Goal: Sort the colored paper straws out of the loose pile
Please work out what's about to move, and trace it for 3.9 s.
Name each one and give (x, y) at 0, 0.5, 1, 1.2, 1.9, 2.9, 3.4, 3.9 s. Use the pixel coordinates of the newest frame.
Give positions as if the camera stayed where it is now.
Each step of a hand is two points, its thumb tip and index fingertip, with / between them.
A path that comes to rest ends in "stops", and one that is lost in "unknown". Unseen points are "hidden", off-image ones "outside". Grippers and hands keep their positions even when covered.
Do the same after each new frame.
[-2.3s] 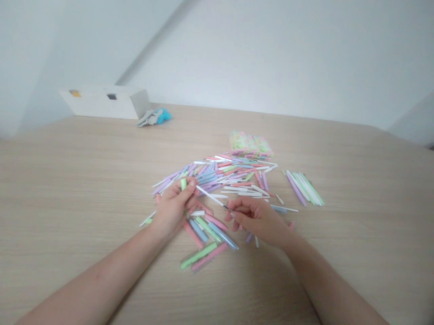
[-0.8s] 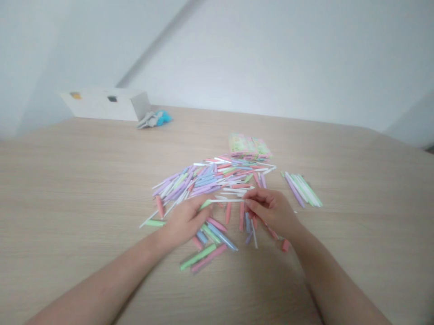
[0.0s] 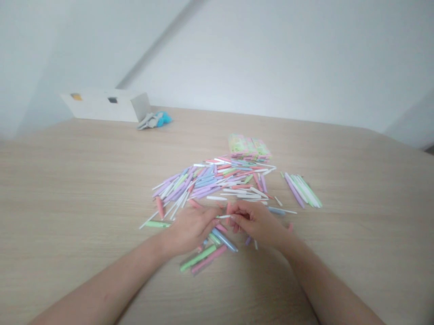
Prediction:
thin white stick: (224, 217) (225, 213) (222, 206) (222, 205) (221, 205) (223, 208) (224, 210) (224, 212)
green tapered tube: hidden hidden hidden hidden hidden (249, 200) (247, 201) (241, 206)
left hand: (217, 220)/(225, 216) (218, 217)/(229, 217) (216, 210)/(217, 219) (215, 209)/(215, 219) (215, 208)/(214, 219) (218, 212)/(221, 218) (219, 213)/(226, 214) (219, 216)/(225, 219)
right hand: (232, 217)/(232, 224) (230, 212)/(225, 213) (258, 178)/(252, 179) (254, 178)/(247, 176) (246, 180)/(244, 179) (251, 201)/(252, 195) (248, 204)/(249, 199) (242, 209)/(242, 204)

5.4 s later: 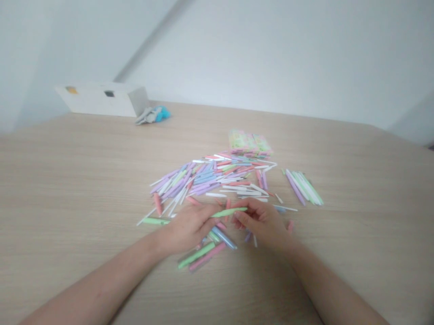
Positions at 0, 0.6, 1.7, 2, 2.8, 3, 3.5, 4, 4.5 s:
green tapered tube: (230, 212) (227, 213) (224, 214) (224, 215) (225, 216) (227, 215) (223, 213) (235, 201) (238, 200)
left hand: (220, 220)/(230, 216) (219, 219)/(230, 213) (219, 219)/(228, 216) (218, 220)/(229, 214) (219, 220)/(230, 213) (217, 218)/(231, 211) (217, 218)/(226, 207) (208, 194)/(208, 207) (206, 197)/(208, 201)
right hand: (235, 214)/(231, 211) (234, 213)/(233, 216) (236, 212)/(237, 219) (235, 212)/(237, 222) (235, 211)/(240, 225) (236, 216)/(231, 213) (234, 211)/(234, 218) (247, 200)/(246, 201) (247, 198)/(246, 203)

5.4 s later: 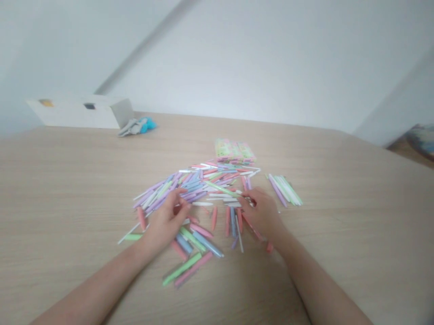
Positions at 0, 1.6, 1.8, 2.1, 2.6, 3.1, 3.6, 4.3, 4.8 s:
green straw-like tube: (214, 186) hidden hidden hidden (266, 186) stops
green tapered tube: (231, 193) hidden (271, 199) stops
wide pink tube: (201, 231) (201, 231) (201, 231) (201, 231) (201, 231) (201, 231) (201, 235) (200, 241) (209, 207)
slim pink tube: hidden hidden hidden hidden hidden hidden (220, 189) (224, 183) (216, 213)

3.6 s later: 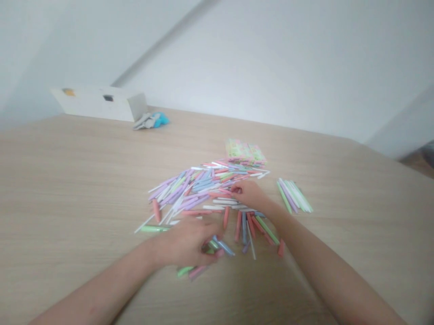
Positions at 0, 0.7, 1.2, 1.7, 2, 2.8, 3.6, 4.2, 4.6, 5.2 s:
wide pink tube: (213, 233) (211, 239) (223, 206) (218, 212) (217, 215) (215, 213) (218, 217) (234, 219) (239, 215) (237, 227)
slim pink tube: (232, 190) (237, 184) (231, 213) (228, 219) (226, 226) hidden hidden (246, 211) (253, 206) (249, 221)
left hand: (219, 254)/(222, 245) (211, 244)/(210, 245) (212, 212)/(215, 205) (215, 210)/(217, 207) (211, 201)/(218, 202) (210, 204)/(212, 197) (214, 204)/(217, 206) (225, 224)/(227, 230) stops
right hand: (234, 193)/(232, 194) (241, 188)/(239, 193) (234, 215)/(227, 216) (231, 222)/(225, 228) (228, 228)/(219, 230) (229, 229)/(225, 239) (229, 229)/(227, 225) (243, 215)/(240, 212) (252, 207)/(250, 209) (248, 227)/(246, 221)

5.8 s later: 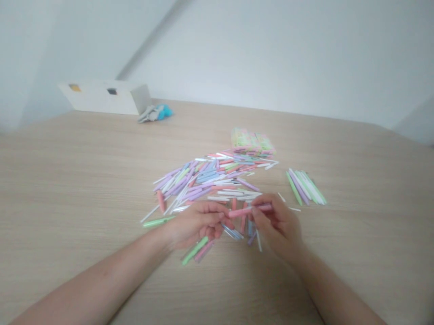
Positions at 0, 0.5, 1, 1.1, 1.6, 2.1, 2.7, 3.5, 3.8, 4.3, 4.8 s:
wide pink tube: (245, 210) (265, 209) (285, 214) (285, 215) (243, 214) (246, 217) (276, 206) (307, 211) (250, 202) (243, 209) hidden
slim pink tube: (264, 208) (265, 200) (274, 206) (274, 206) (260, 204) (258, 215) (285, 190) (292, 192) (265, 197) hidden hidden
left hand: (226, 216)/(232, 216) (226, 214)/(231, 216) (227, 215)/(231, 215) (227, 215)/(231, 216) (225, 217)/(230, 216) (228, 231)/(234, 233) (227, 219)/(231, 221) (226, 218)/(231, 217) (224, 208)/(227, 209) (215, 194)/(217, 195) (215, 194)/(217, 194)
right hand: (256, 208)/(255, 206) (267, 197)/(263, 200) (271, 197)/(272, 204) (271, 197)/(272, 204) (254, 205)/(253, 204) (246, 224)/(239, 216) (286, 193)/(277, 188) (296, 190)/(278, 195) (260, 202)/(257, 200) (242, 207)/(238, 202) (239, 213)/(236, 210)

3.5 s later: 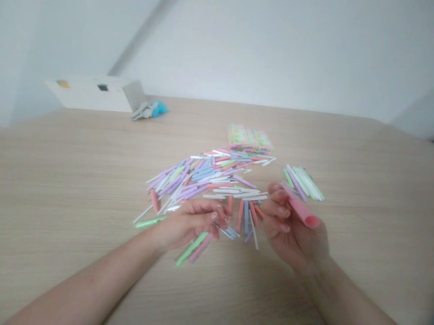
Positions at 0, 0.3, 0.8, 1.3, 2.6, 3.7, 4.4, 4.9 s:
wide pink tube: (302, 209) (244, 201) (238, 207) hidden (237, 211) stops
slim pink tube: (287, 190) (260, 194) hidden hidden hidden hidden hidden hidden
left hand: (220, 217)/(225, 216) (217, 207)/(221, 208) (209, 193)/(211, 194) (209, 192)/(211, 192) (179, 175)/(176, 181) (203, 195)/(201, 203) (222, 249)/(221, 249) (225, 258)/(220, 253)
right hand: (291, 188)/(273, 192) (254, 200)/(251, 198) (237, 205)/(234, 200) (234, 211)/(231, 208) (293, 177)/(289, 173) (293, 177)/(288, 173) (234, 191)/(222, 183) (222, 186)/(212, 183)

